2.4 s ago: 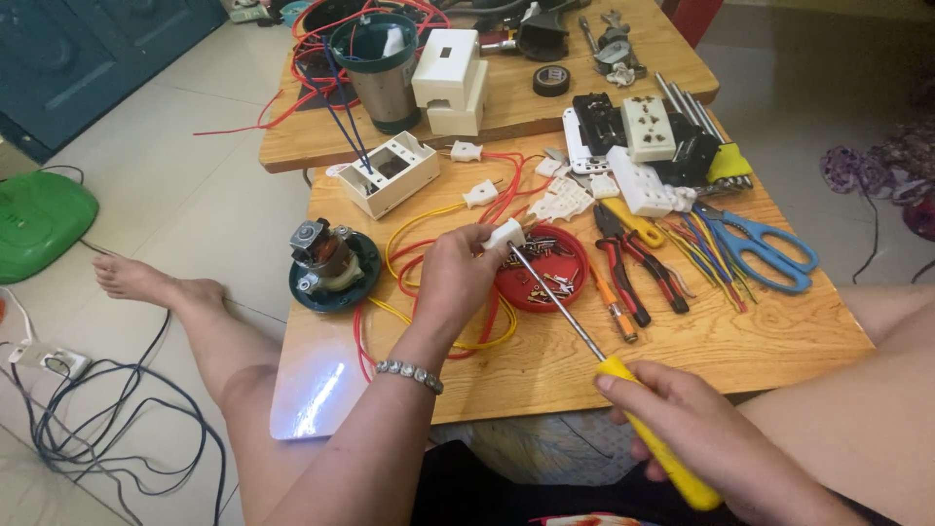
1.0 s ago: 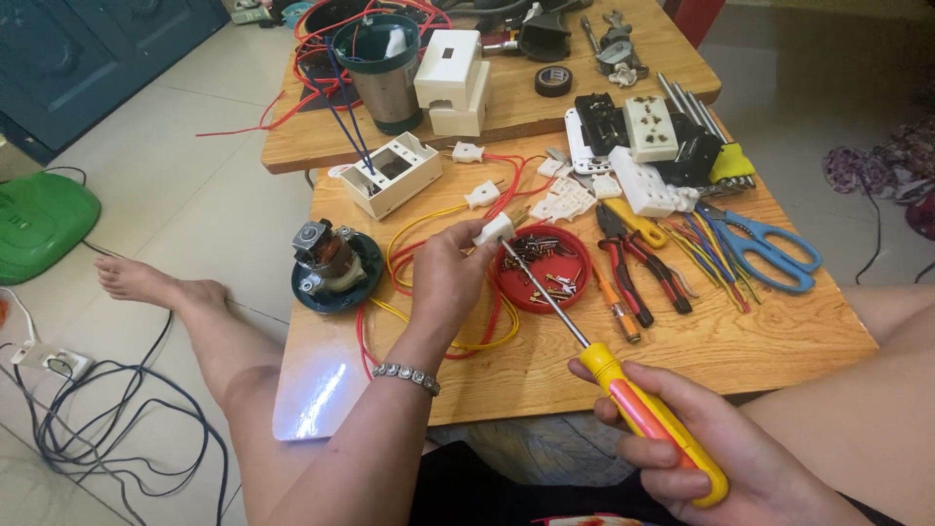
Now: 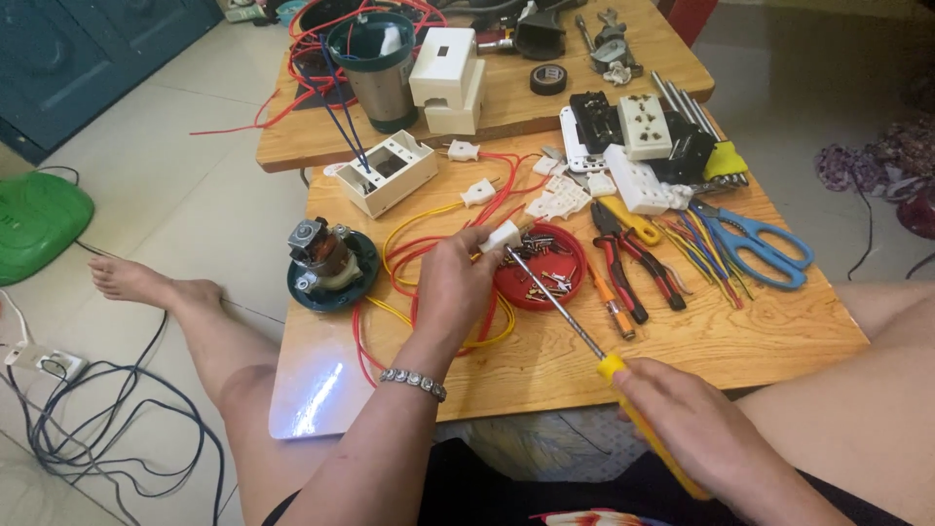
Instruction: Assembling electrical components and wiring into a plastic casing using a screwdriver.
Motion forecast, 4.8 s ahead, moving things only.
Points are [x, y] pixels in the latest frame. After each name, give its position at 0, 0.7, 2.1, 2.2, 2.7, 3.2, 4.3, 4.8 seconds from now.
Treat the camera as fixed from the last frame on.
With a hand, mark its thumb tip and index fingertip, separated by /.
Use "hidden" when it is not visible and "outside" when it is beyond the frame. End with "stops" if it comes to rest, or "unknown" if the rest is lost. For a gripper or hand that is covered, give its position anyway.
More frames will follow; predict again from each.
yellow and red screwdriver: [611, 367] [606, 393] [644, 410] [645, 411] [647, 412] [653, 413] [663, 407] [663, 397]
white plug body: [501, 238] [513, 245] [535, 264] [536, 268] stops
left hand: [498, 254]/[485, 235] [510, 263]/[500, 241] [534, 284]/[533, 261] [533, 288]/[533, 263] [532, 288]/[533, 265] [534, 291]/[537, 267] [535, 289]/[540, 266] [533, 294]/[534, 270]
right hand: [623, 382]/[622, 379] [578, 335]/[558, 356] [554, 326]/[568, 331] [570, 304]/[559, 326] [562, 306]/[561, 325] [555, 316]/[567, 319] [567, 310]/[575, 316] [556, 300]/[561, 313]

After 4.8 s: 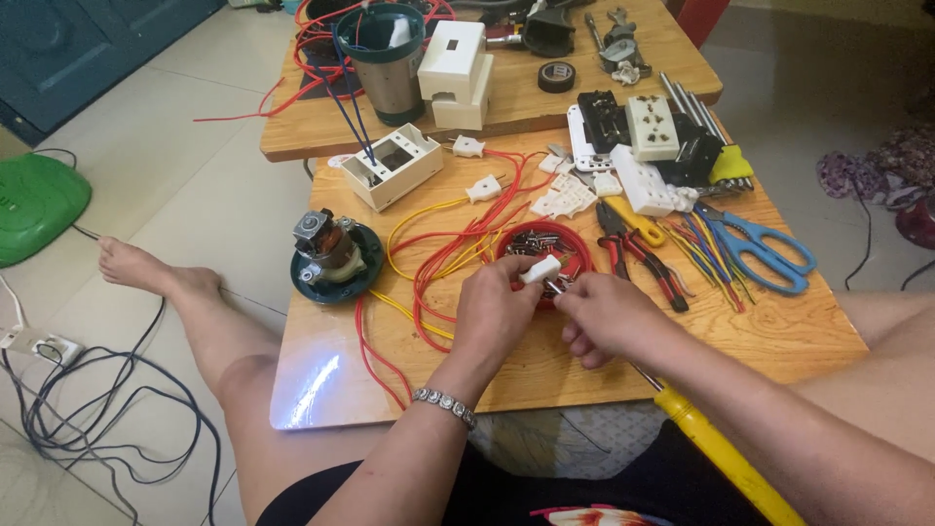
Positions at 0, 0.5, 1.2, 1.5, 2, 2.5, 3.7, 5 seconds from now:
yellow and red screwdriver: [666, 396] [649, 410] [670, 410] [671, 409] [671, 407] [669, 409] [670, 410] [646, 397]
white plug body: [541, 270] [544, 266] [539, 269] [543, 265] [550, 261] [545, 261] [539, 237] [577, 252]
left hand: [539, 291]/[540, 267] [541, 286]/[542, 263] [535, 286]/[526, 264] [536, 283]/[547, 254] [524, 272]/[550, 246] [522, 267]/[545, 246] [544, 252]/[531, 236] [571, 269]/[563, 245]
right hand: [562, 297]/[566, 310] [561, 296]/[562, 306] [577, 297]/[590, 297] [583, 299]/[590, 298] [584, 298]/[591, 297] [582, 301]/[587, 299] [590, 314]/[592, 301] [562, 252]/[574, 256]

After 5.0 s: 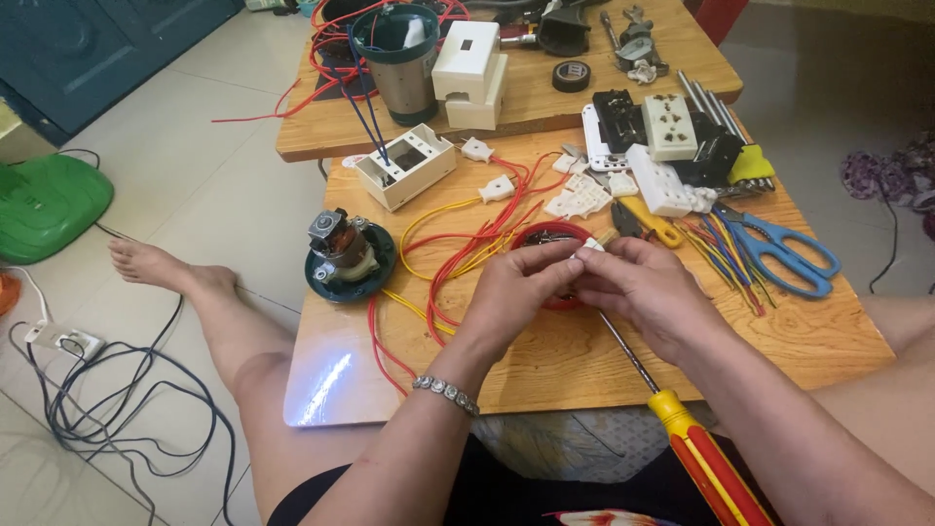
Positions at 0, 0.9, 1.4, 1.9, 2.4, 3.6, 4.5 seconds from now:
white plug body: [589, 250] [559, 251] [560, 248] [574, 244] [578, 235] [537, 239] [551, 240]
white plug cover half: hidden [576, 270] [575, 274] [587, 274] [585, 265] [645, 251] hidden
left hand: [583, 267]/[575, 243] [564, 275]/[562, 246] [564, 272]/[567, 239] [572, 271]/[575, 238] [574, 256]/[576, 230] [548, 255]/[545, 243] [546, 247]/[542, 226]
right hand: [574, 250]/[587, 254] [571, 263]/[577, 256] [571, 266]/[565, 267] [582, 268]/[575, 267] [580, 257]/[571, 254] [628, 239]/[646, 242] [576, 249]/[581, 226]

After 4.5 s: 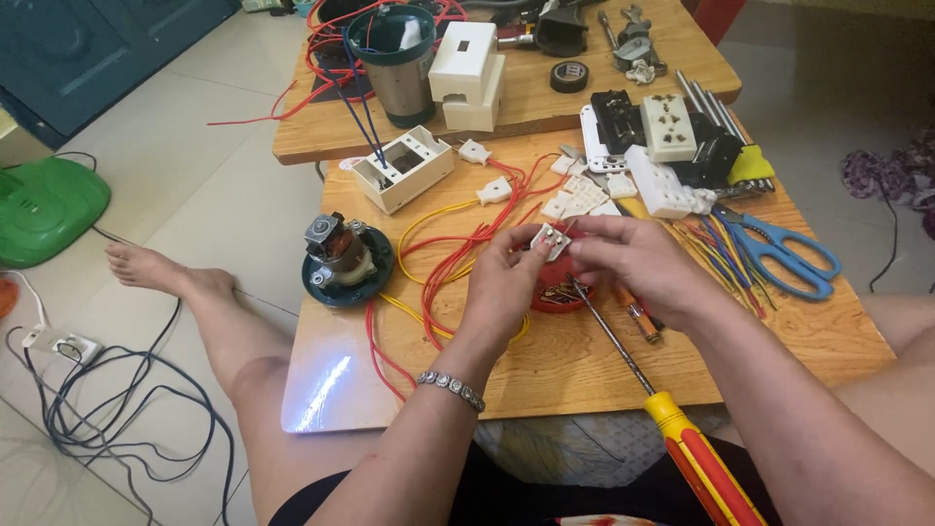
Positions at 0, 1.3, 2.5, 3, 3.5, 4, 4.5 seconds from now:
yellow and red screwdriver: [657, 402] [657, 402] [677, 411] [650, 398] [648, 395] [648, 393] [668, 388]
white plug body: [549, 243] [600, 216] stops
brass plug pin: hidden [550, 229] [540, 225] [555, 241] [558, 242] [559, 242] [565, 242]
left hand: [544, 250]/[540, 228] [545, 241]/[546, 229] [532, 243]/[535, 230] [542, 259]/[552, 234] [546, 262]/[556, 236] [543, 259]/[548, 234] [550, 258]/[559, 233]
right hand: [574, 252]/[579, 228] [623, 215]/[632, 207] [640, 357]/[629, 354] [625, 351]/[594, 355] [623, 351]/[589, 353] [621, 345]/[586, 351] [645, 341]/[591, 331]

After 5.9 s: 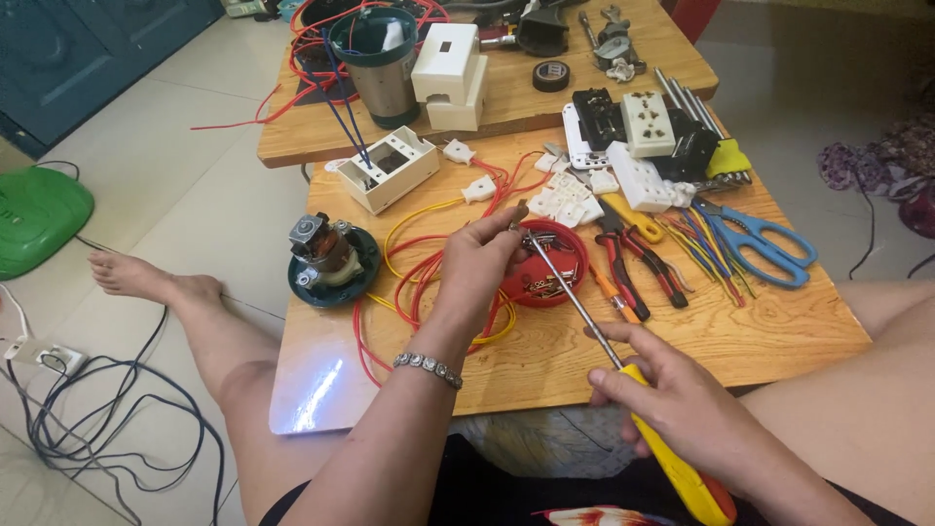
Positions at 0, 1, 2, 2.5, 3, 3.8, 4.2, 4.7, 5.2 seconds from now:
yellow and red screwdriver: [630, 376] [624, 371] [614, 370] [614, 374] [625, 373] [628, 360] [624, 379] [623, 394] [617, 398]
brass plug pin: [520, 216] [513, 242] hidden hidden [520, 232] [522, 236] [524, 246] hidden hidden
left hand: [516, 234]/[522, 212] [498, 219]/[531, 225] [506, 218]/[525, 217] [506, 221]/[528, 227] [526, 254]/[540, 235] [509, 255]/[522, 231] [515, 266]/[523, 241] [520, 259]/[538, 234] [518, 257]/[537, 231]
right hand: [600, 375]/[593, 334] [610, 378]/[595, 345] [608, 365]/[594, 350] [614, 366]/[595, 355] [636, 351]/[587, 344] [641, 340]/[584, 333] [624, 358]/[599, 359] [612, 374]/[594, 389] [587, 378]/[609, 386]

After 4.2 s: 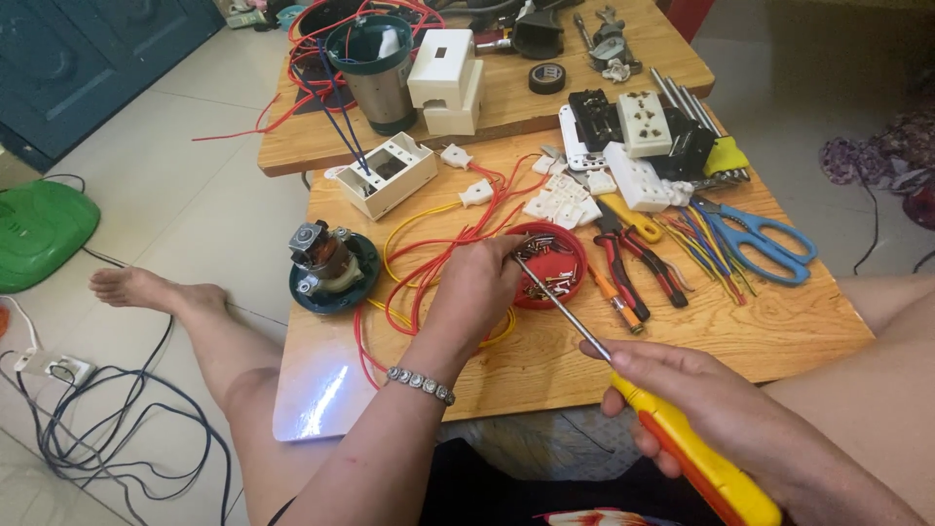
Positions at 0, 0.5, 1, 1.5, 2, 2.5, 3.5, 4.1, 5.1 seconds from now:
yellow and red screwdriver: [624, 380] [623, 395] [617, 399] [619, 395] [620, 396] [622, 397] [625, 400] [629, 402] [655, 388]
brass plug pin: [522, 248] hidden hidden hidden hidden hidden hidden [536, 246] [558, 278]
left hand: [513, 268]/[520, 243] [517, 262]/[535, 236] [515, 260]/[534, 233] [515, 260]/[533, 232] [518, 261]/[539, 234] [520, 262]/[538, 234] [514, 264]/[540, 233] [518, 263]/[542, 233] [530, 295]/[553, 236]
right hand: [622, 359]/[598, 360] [611, 376]/[594, 390] [587, 379]/[609, 388] [570, 349]/[580, 348] [564, 312]/[552, 328] [561, 308]/[552, 317] [550, 291]/[543, 306] [540, 301]/[549, 300] [569, 261]/[571, 260]

